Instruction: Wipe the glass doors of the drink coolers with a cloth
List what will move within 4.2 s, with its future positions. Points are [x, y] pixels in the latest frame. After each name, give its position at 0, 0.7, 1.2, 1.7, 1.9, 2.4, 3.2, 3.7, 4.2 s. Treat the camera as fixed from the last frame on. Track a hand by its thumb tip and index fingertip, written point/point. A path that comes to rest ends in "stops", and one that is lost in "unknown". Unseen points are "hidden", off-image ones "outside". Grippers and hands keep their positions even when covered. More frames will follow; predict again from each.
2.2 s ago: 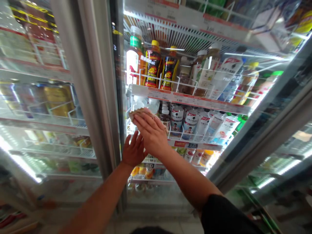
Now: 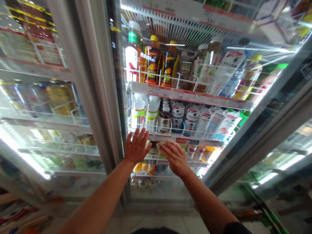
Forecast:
beige cleaning cloth: [166, 145] [187, 128] [173, 130] [154, 120] [179, 95] [168, 96] [194, 101] [166, 114] [156, 132]
right hand: [173, 153]/[164, 145] [179, 143]/[177, 133] [171, 142]/[166, 132] [160, 132]/[149, 120] [169, 119]/[165, 102] [160, 119]/[155, 104] [180, 122]/[184, 109] [168, 129]/[161, 117] [168, 137]/[157, 130]

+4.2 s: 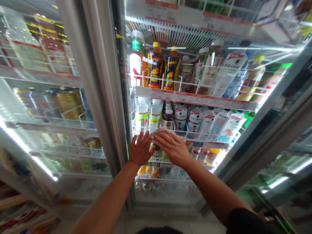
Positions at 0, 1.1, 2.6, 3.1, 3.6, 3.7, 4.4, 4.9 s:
beige cleaning cloth: [160, 135] [196, 131] [168, 138] [139, 151] [144, 136] [143, 132] [52, 108] [40, 100]
left hand: [154, 145]/[152, 136] [155, 146]/[153, 135] [154, 148]/[152, 136] [124, 167]/[121, 146] [87, 160]/[84, 142] [77, 157]/[74, 141] [20, 135]/outside [18, 137]/[3, 122]
right hand: [172, 140]/[161, 132] [190, 145]/[186, 137] [169, 150]/[161, 142] [144, 161]/[134, 154] [146, 143]/[135, 136] [139, 144]/[130, 137] [54, 126]/[29, 112] [43, 119]/[17, 103]

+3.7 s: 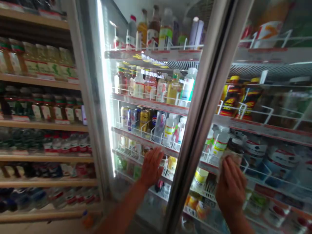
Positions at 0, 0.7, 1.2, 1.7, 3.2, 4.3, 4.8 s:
beige cleaning cloth: [231, 161] [155, 124] [153, 118] [157, 121] [133, 133] [132, 130] [109, 120]
left hand: [162, 167]/[163, 152] [126, 137]/[123, 126] [125, 138]/[123, 127] [125, 138]/[123, 127] [137, 142]/[135, 131] [133, 136]/[135, 128] [113, 128]/[109, 117]
right hand: [219, 172]/[222, 164] [150, 136]/[146, 125] [146, 130]/[143, 119] [149, 133]/[146, 123] [158, 146]/[161, 136] [158, 152]/[159, 142] [158, 151]/[158, 142]

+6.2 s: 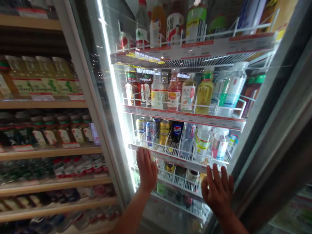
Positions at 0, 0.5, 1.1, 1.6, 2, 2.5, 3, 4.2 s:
beige cleaning cloth: [144, 155] [167, 159] [136, 150] [157, 148] [131, 151] [136, 150] [137, 152] [144, 135]
left hand: [150, 158]/[144, 147] [170, 165]/[171, 152] [147, 156]/[140, 145] [164, 161]/[164, 146] [138, 161]/[135, 144] [120, 166]/[122, 149] [129, 154]/[126, 142] [124, 151]/[119, 139]
right hand: [204, 178]/[208, 168] [204, 179]/[208, 169] [205, 178]/[208, 170] [206, 179]/[209, 171] [174, 183]/[168, 176] [134, 162]/[130, 152] [137, 156]/[132, 148] [141, 146]/[137, 136]

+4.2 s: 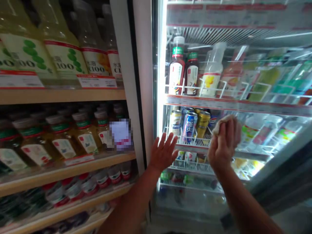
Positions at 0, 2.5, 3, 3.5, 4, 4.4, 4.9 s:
beige cleaning cloth: [227, 127] [255, 131] [256, 128] [261, 124] [281, 106] [256, 117] [265, 109]
left hand: [178, 150]/[177, 137] [208, 154]/[215, 147] [211, 153]/[220, 145] [206, 144]/[212, 134] [207, 144]/[213, 134] [259, 156]/[266, 134] [255, 126]/[285, 107]
right hand: [211, 141]/[221, 130] [249, 140]/[265, 126] [249, 139]/[262, 125] [251, 139]/[264, 125] [261, 127]/[287, 111] [262, 136]/[289, 118] [305, 102]/outside

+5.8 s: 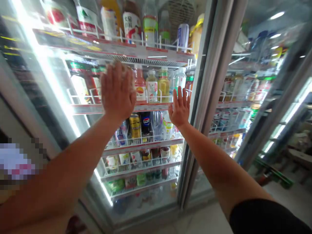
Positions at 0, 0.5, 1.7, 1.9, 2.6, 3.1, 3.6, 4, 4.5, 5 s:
beige cleaning cloth: [118, 72] [106, 55] [131, 56] [125, 59] [126, 75] [87, 53] [121, 63] [163, 97] [156, 96] [174, 86]
left hand: [138, 96]/[133, 76] [128, 85]/[123, 61] [136, 77]/[142, 63] [137, 82]/[140, 65] [131, 96]/[138, 82] [117, 84]/[111, 60] [143, 91]/[140, 68] [172, 116]/[173, 95] [154, 108]/[151, 86] [98, 106]/[91, 86]
right hand: [170, 104]/[173, 89] [170, 104]/[174, 89] [170, 103]/[173, 89] [170, 104]/[173, 90] [170, 104]/[173, 89] [170, 104]/[173, 90] [170, 104]/[173, 90] [168, 106]/[174, 90] [151, 110]/[153, 94] [165, 103]/[167, 86]

